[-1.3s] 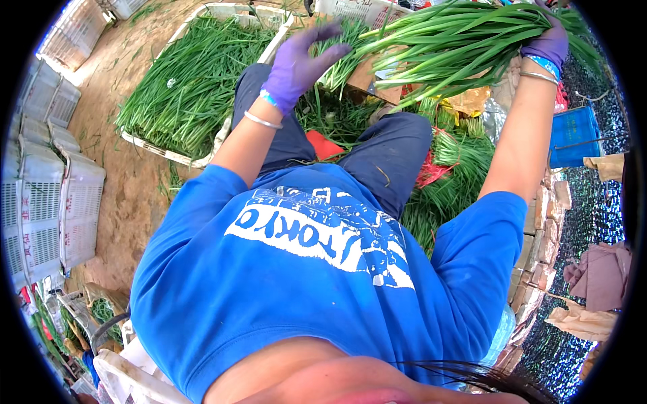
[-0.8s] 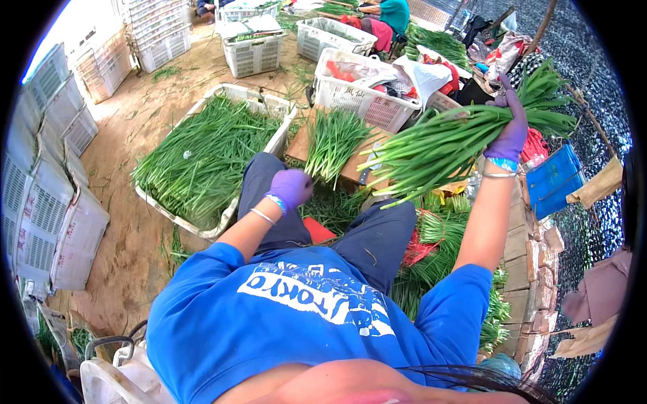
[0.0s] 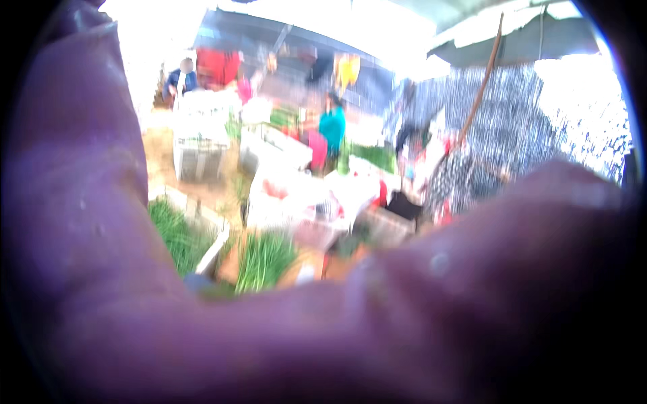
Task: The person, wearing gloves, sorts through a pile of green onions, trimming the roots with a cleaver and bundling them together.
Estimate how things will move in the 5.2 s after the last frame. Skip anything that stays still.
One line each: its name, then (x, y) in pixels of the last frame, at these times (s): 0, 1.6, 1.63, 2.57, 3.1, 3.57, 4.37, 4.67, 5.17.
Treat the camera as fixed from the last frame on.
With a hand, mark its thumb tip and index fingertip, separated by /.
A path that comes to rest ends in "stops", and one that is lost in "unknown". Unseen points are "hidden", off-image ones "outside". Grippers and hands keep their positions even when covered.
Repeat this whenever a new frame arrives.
bunch of green onions: hidden (337, 271) (330, 264) (361, 264) (338, 274) (336, 269) (337, 283) (373, 273) (363, 278)
left hand: (255, 206)/(281, 145) (240, 248)/(257, 254) (247, 248)/(264, 254) (231, 313)/(243, 320) (282, 300)/(292, 295) (273, 295)/(280, 290) (229, 302)/(237, 311) (214, 316)/(220, 325) (277, 298)/(281, 271)
right hand: (442, 313)/(445, 302) (397, 202)/(388, 195) (391, 193)/(382, 187) (414, 221)/(408, 218) (406, 218)/(397, 209) (401, 219)/(393, 213) (403, 233)/(397, 221) (446, 223)/(438, 204) (445, 213)/(443, 218)

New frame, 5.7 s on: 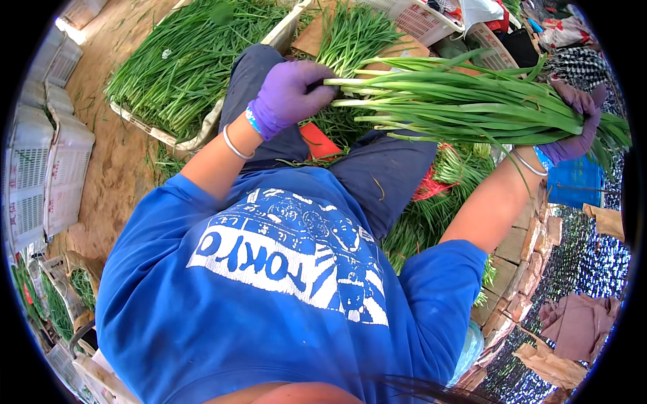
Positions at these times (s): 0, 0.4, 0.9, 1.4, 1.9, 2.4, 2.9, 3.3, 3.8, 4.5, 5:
bunch of green onions: (473, 103) (484, 117) (449, 194) (440, 201) (449, 188) (456, 202) (469, 203) (456, 192) (389, 163) (445, 191) (458, 197)
left hand: (327, 89)/(335, 79) (346, 91)/(348, 72) (330, 149)/(332, 144) (347, 158)/(356, 153) (335, 127)/(333, 124) (327, 122)/(343, 108) unknown
right hand: (595, 114)/(596, 91) (587, 131)/(593, 110) (528, 218)/(545, 202) (525, 228)/(545, 211) (529, 222)/(548, 199) (526, 239)/(545, 216) (531, 239)/(551, 217) (540, 231)/(561, 201) (547, 231)/(563, 200) (535, 224)/(558, 194) (538, 233)/(561, 209)

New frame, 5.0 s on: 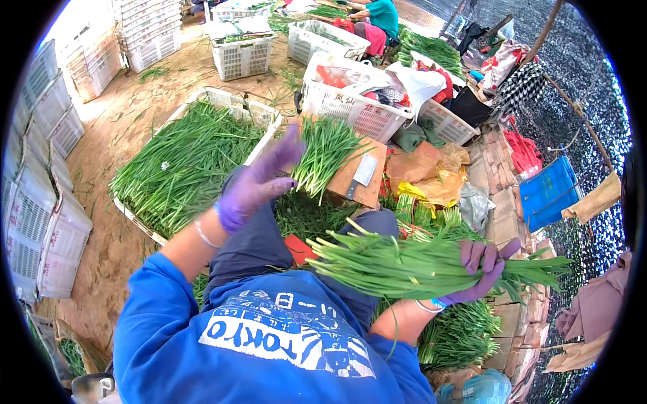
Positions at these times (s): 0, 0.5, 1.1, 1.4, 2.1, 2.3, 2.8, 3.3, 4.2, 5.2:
bunch of green onions: (425, 268) (386, 252) (379, 265) (371, 262) (370, 260) (376, 261) (377, 256) (379, 258) (436, 164) (240, 231)
single green onion stalk: hidden hidden hidden hidden (282, 216) (286, 221) (244, 177) hidden hidden hidden
left hand: (296, 184)/(297, 132) (308, 205)/(333, 221) (317, 199)/(317, 186) (357, 240)/(354, 237) (207, 161)/(215, 149) (214, 167)/(220, 156) (173, 97)/(182, 89) (120, 134)/(127, 125) (362, 260)/(371, 265) (221, 272)/(241, 250)
right hand: (506, 266)/(520, 235) (438, 271)/(440, 264) (420, 299)/(426, 296) (415, 290)/(409, 274) (409, 294)/(400, 278) (424, 294)/(416, 276) (427, 290)/(424, 274) (427, 291)/(422, 275) (444, 134)/(431, 128) (381, 216)/(376, 204)

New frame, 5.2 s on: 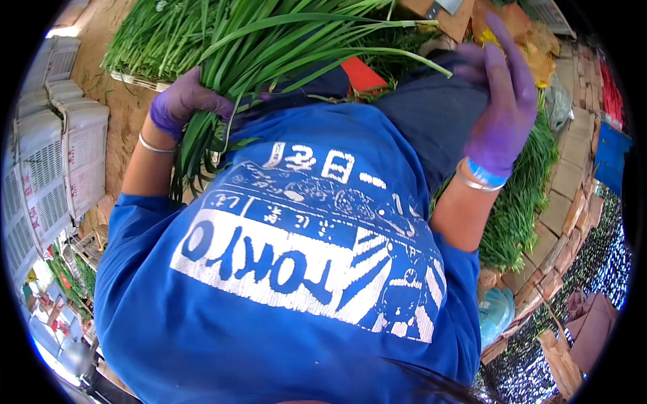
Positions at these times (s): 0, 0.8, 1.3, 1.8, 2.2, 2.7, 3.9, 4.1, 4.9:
bunch of green onions: (258, 50) (266, 57) (285, 66) (298, 38) (326, 49) (332, 87) (313, 78) (312, 81) outside
left hand: (231, 115)/(262, 76) (242, 115)/(246, 110) (249, 127)/(276, 102) (252, 124)/(279, 90) (271, 113)/(289, 76) (285, 130)/(302, 101) (265, 131)/(284, 109) (266, 132)/(283, 111) (274, 65)/(302, 32)
right hand: (490, 52)/(482, 31) (454, 63)/(456, 45) (395, 59)/(383, 63) (466, 74)/(459, 54) (458, 45)/(430, 42) (464, 78)/(449, 84) (400, 48)/(398, 41) (403, 53)/(397, 43) (439, 99)/(410, 73)

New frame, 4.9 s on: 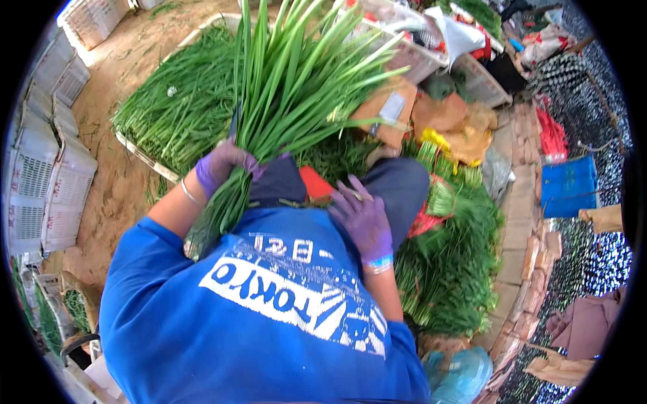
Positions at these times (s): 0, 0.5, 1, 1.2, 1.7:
bunch of green onions: (278, 106) (322, 190) (333, 197) (378, 152) (348, 112)
left hand: (255, 172)/(277, 147) (267, 237)/(293, 171) (286, 226)/(302, 156) (285, 182)/(280, 124) (347, 120)/(380, 118)
right hand: (378, 199)/(357, 181) (401, 179)/(393, 123) (386, 169)/(399, 134) (416, 135)/(424, 125) (308, 237)/(280, 228)

